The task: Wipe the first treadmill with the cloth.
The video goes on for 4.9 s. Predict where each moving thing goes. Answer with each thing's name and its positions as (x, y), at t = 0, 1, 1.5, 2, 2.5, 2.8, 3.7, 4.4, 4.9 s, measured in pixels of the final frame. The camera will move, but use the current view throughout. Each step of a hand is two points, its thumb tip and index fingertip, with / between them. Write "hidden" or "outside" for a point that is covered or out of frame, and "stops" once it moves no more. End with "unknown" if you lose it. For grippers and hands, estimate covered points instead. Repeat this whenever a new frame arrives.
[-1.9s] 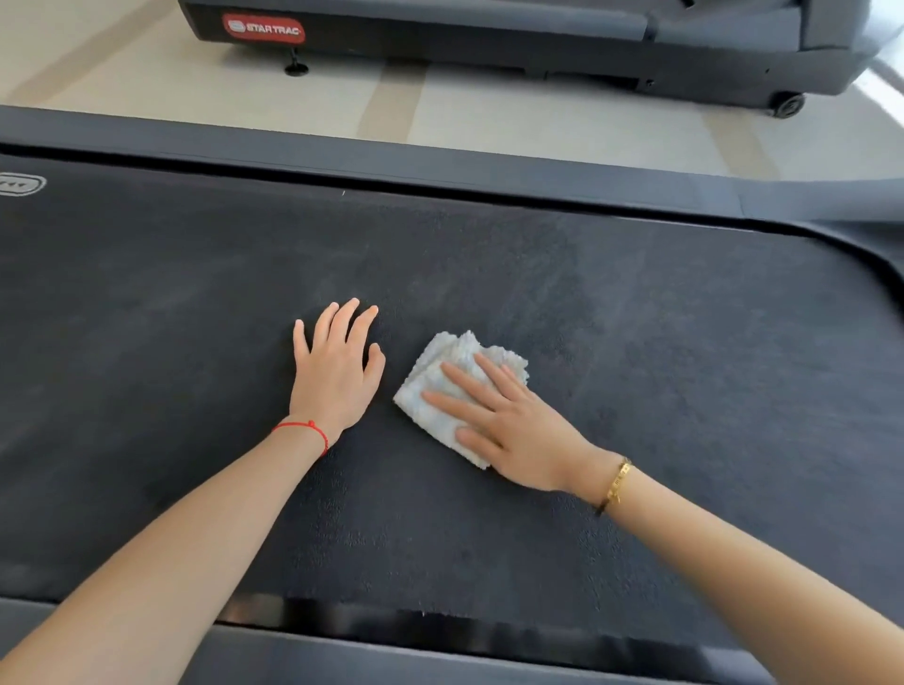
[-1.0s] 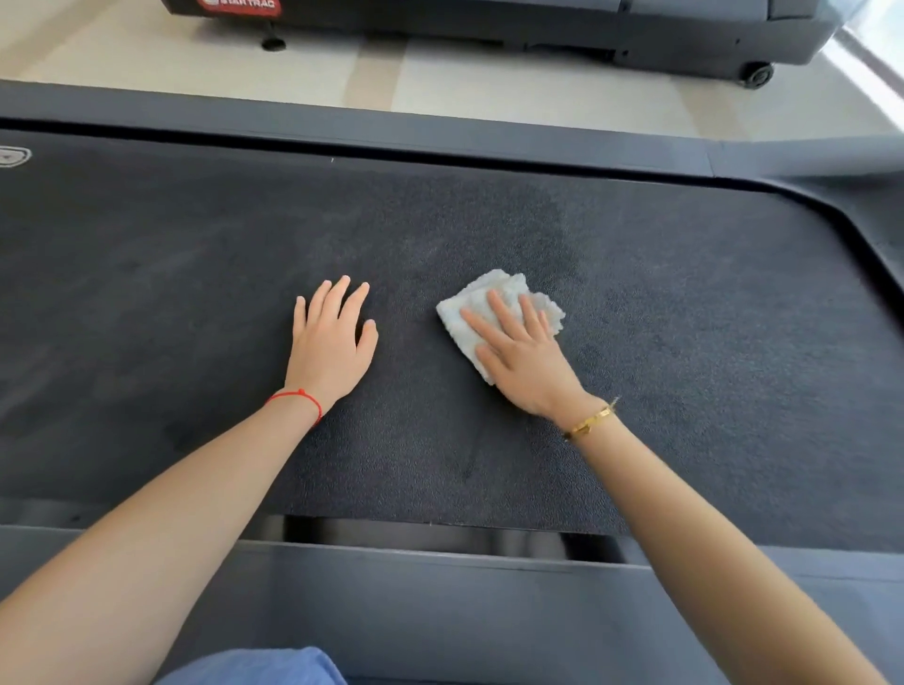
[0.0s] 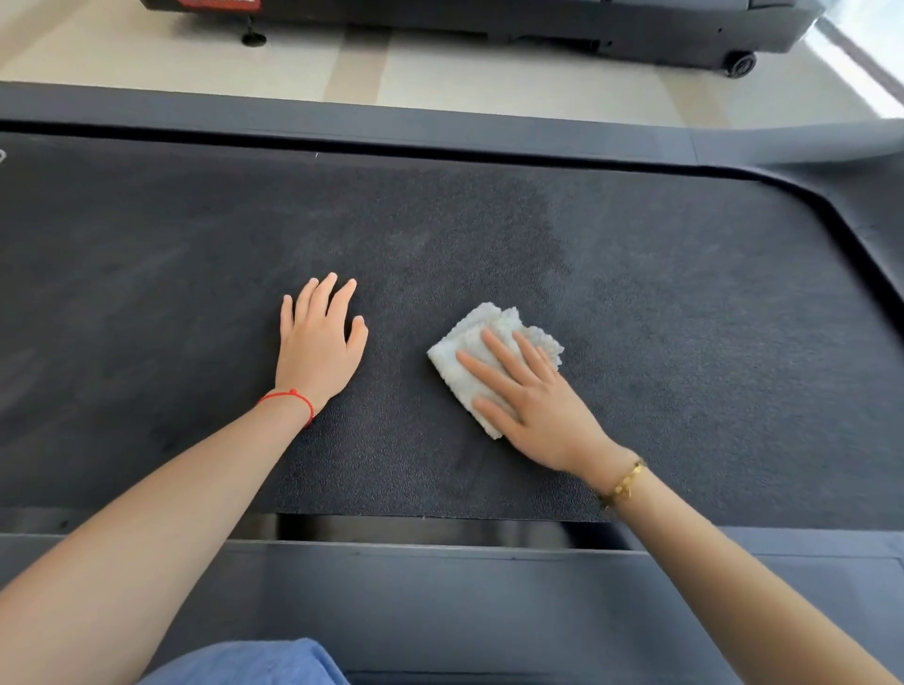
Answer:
white cleaning cloth: (493, 366) (537, 294) (550, 218) (576, 191) (599, 182) (548, 202) (570, 277) (560, 364) (574, 409)
left hand: (355, 317)/(346, 283) (460, 285)/(453, 242) (463, 288)/(456, 252) (463, 287)/(456, 252) (463, 285)/(455, 253) (463, 285)/(455, 254) (462, 288)/(454, 258) (456, 312)/(461, 280) (503, 306)/(506, 273)
right hand: (481, 397)/(466, 351) (518, 317)/(509, 280) (526, 232)/(523, 204) (550, 197)/(552, 176) (571, 187)/(576, 167) (529, 213)/(523, 188) (556, 296)/(547, 261) (544, 391)/(534, 345) (578, 445)/(555, 398)

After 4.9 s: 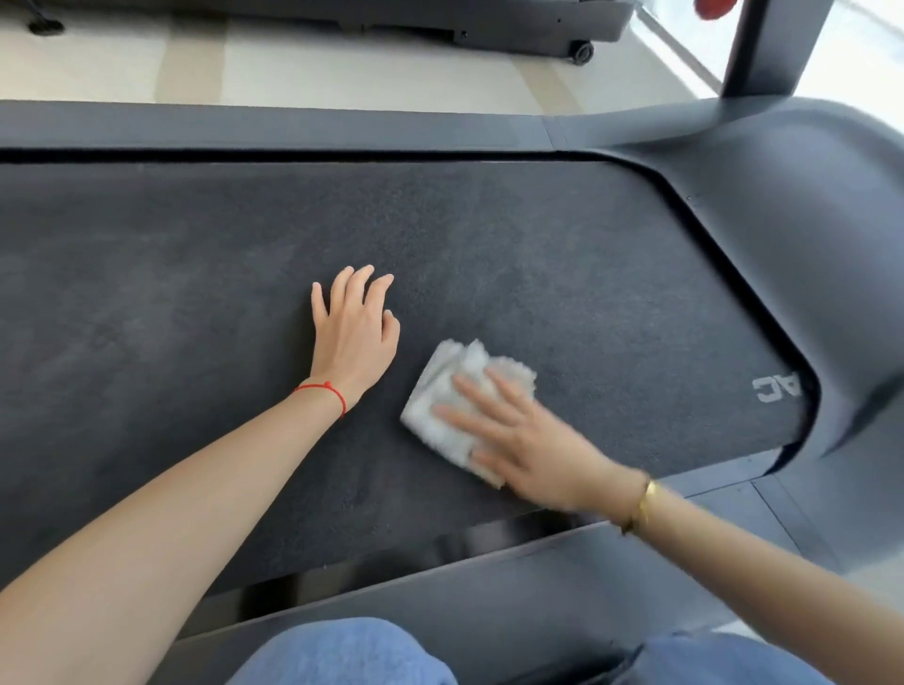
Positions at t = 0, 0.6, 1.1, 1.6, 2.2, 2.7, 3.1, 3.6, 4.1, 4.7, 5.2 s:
white cleaning cloth: (466, 407) (524, 400) (540, 330) (523, 263) (472, 209) (563, 181) (480, 218) (463, 205) (537, 238) (568, 278) (614, 296)
left hand: (382, 312)/(381, 276) (425, 302)/(422, 265) (433, 309)/(427, 269) (442, 304)/(431, 269) stops
right hand: (476, 442)/(447, 399) (534, 438)/(500, 401) (532, 359)/(508, 323) (510, 288)/(494, 255) (461, 225)/(447, 201) (539, 189)/(537, 169) (474, 232)/(455, 206) (451, 222)/(437, 195) (527, 254)/(512, 229) (557, 296)/(543, 266) (598, 312)/(590, 279)

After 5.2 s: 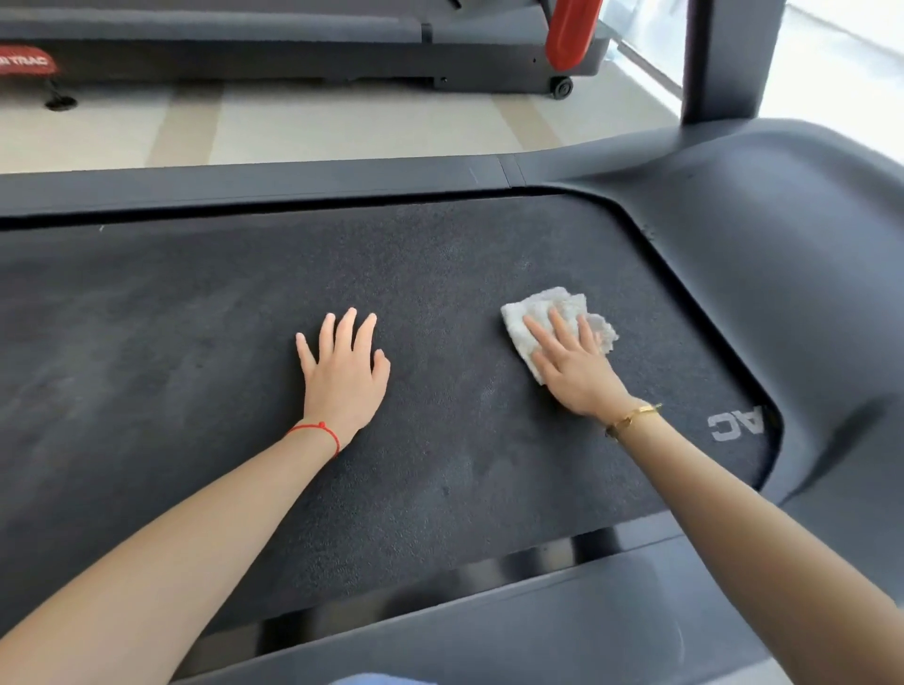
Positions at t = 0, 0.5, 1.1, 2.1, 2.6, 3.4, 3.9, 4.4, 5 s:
white cleaning cloth: (557, 332) (589, 313) (604, 243) (555, 213) (516, 257) (582, 351) (568, 428) (624, 451) (661, 426)
left hand: (375, 349)/(367, 314) (433, 328)/(426, 292) (445, 321)/(435, 288) (445, 323)/(434, 287) (452, 319)/(436, 290) (448, 354)/(437, 317) (452, 387)/(440, 348) stops
right hand: (540, 349)/(533, 315) (576, 324)/(567, 297) (586, 254)/(580, 231) (543, 219)/(536, 204) (515, 274)/(494, 251) (586, 372)/(563, 338) (567, 466)/(537, 425) (614, 493)/(589, 445) (643, 454)/(623, 409)

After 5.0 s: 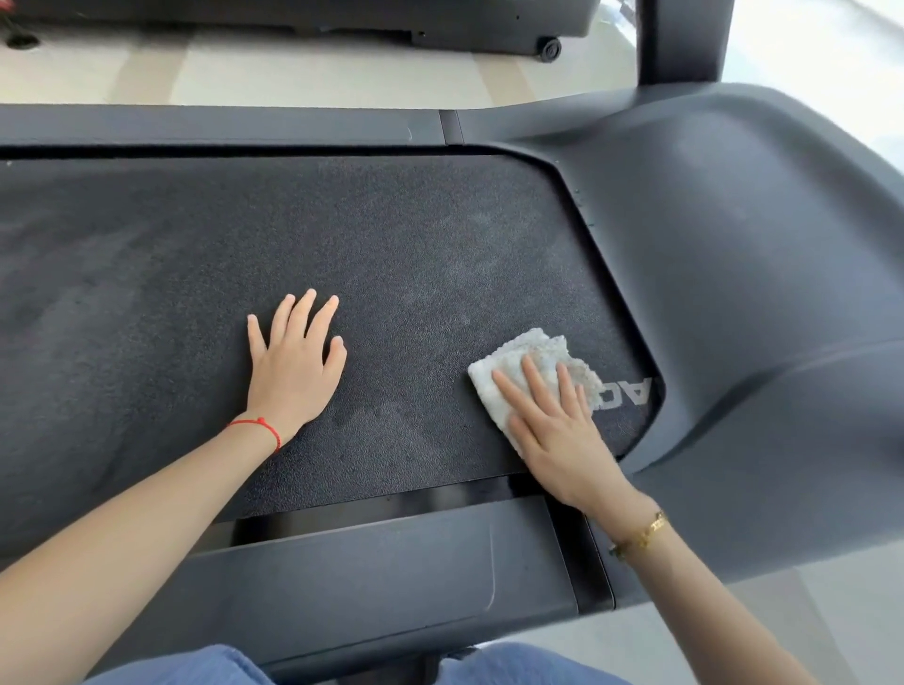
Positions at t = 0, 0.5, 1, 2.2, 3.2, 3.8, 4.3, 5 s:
white cleaning cloth: (533, 387) (517, 299) (510, 247) (208, 446) (336, 402) (260, 321) (259, 324) (167, 286)
left hand: (333, 339)/(329, 300) (333, 339)/(329, 299) (333, 337)/(328, 297) (109, 385)/(112, 336) (24, 410)/(33, 361) (15, 407)/(10, 363) (8, 407)/(5, 361) outside
right hand: (513, 413)/(498, 368) (498, 317)/(491, 284) (488, 263)/(482, 236) (208, 486)/(170, 451) (316, 428)/(311, 379) (238, 342)/(234, 304) (243, 346)/(238, 306) (154, 314)/(139, 277)

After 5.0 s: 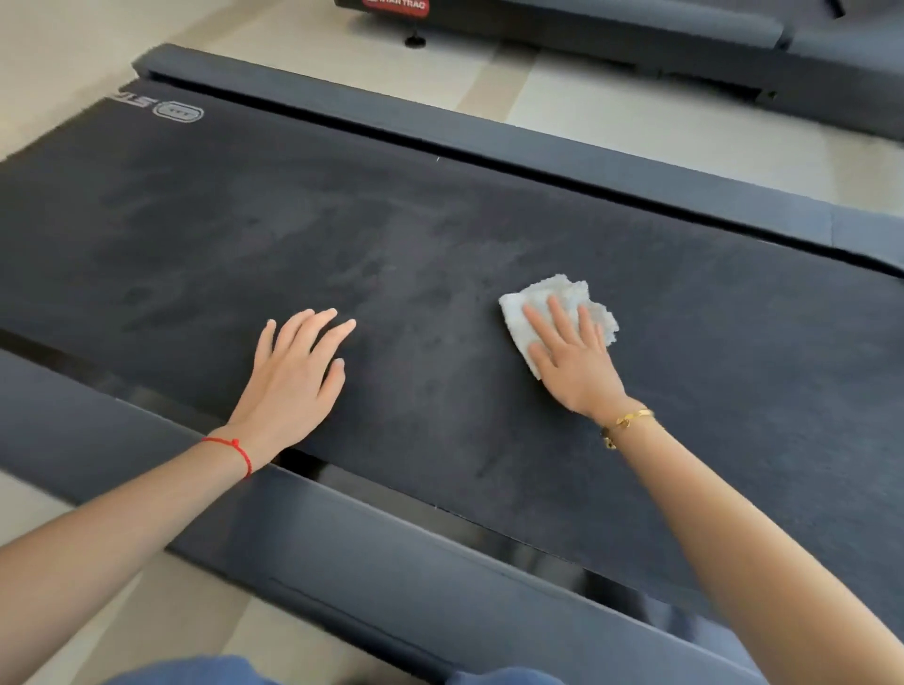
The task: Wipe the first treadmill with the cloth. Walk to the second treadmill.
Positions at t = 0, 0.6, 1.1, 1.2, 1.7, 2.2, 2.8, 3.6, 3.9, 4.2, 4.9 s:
white cleaning cloth: (557, 322) (330, 356) (348, 287) (305, 299) (265, 304) (189, 282) (14, 240) hidden hidden hidden hidden
left hand: (334, 361)/(345, 323) (232, 325)/(241, 284) (165, 287)/(174, 252) (157, 285)/(167, 249) (104, 296)/(105, 254) (63, 300)/(64, 265) outside unknown
right hand: (539, 342)/(535, 305) (327, 393)/(303, 357) (332, 308)/(328, 278) (292, 322)/(285, 291) (249, 333)/(247, 286) (193, 303)/(176, 272) (21, 257)/(12, 214) unknown

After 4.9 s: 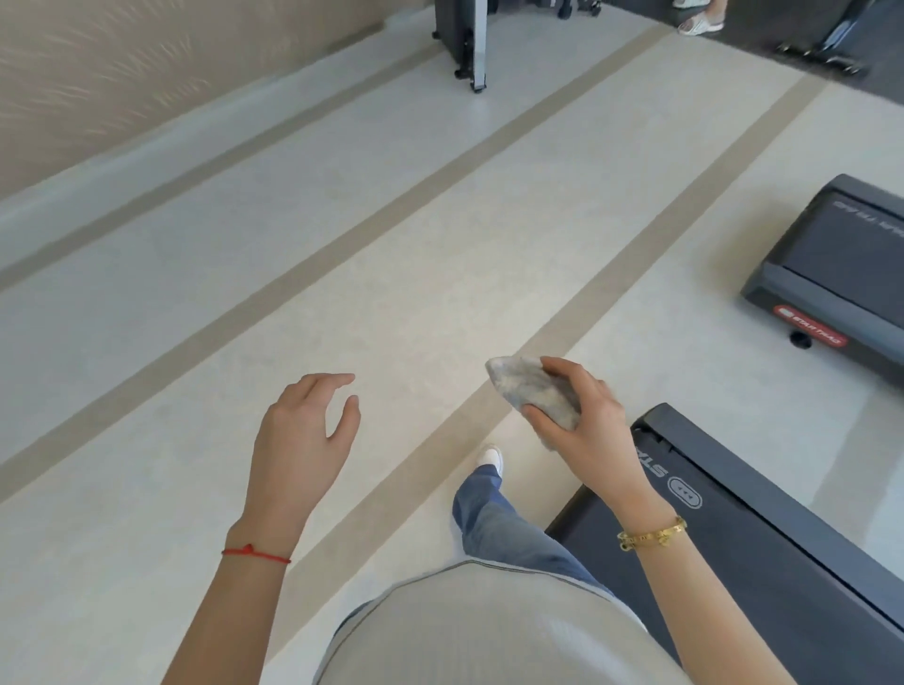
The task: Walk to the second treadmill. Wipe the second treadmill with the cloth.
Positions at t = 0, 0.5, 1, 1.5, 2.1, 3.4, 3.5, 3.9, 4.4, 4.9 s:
white cleaning cloth: (535, 394) (665, 196) (807, 149) outside outside outside outside (856, 268) (846, 270) (848, 266)
left hand: (346, 403)/(350, 383) (504, 165)/(509, 156) (682, 96)/(689, 92) (850, 47)/(854, 50) outside outside (894, 200)/(898, 195) (815, 253)/(822, 246) (800, 264)/(803, 255) (809, 259)/(802, 255)
right hand: (526, 410)/(540, 366) (652, 209)/(676, 175) (795, 154)/(824, 135) outside outside outside outside (850, 271)/(850, 262) (836, 273)/(835, 263) (840, 269)/(833, 259)

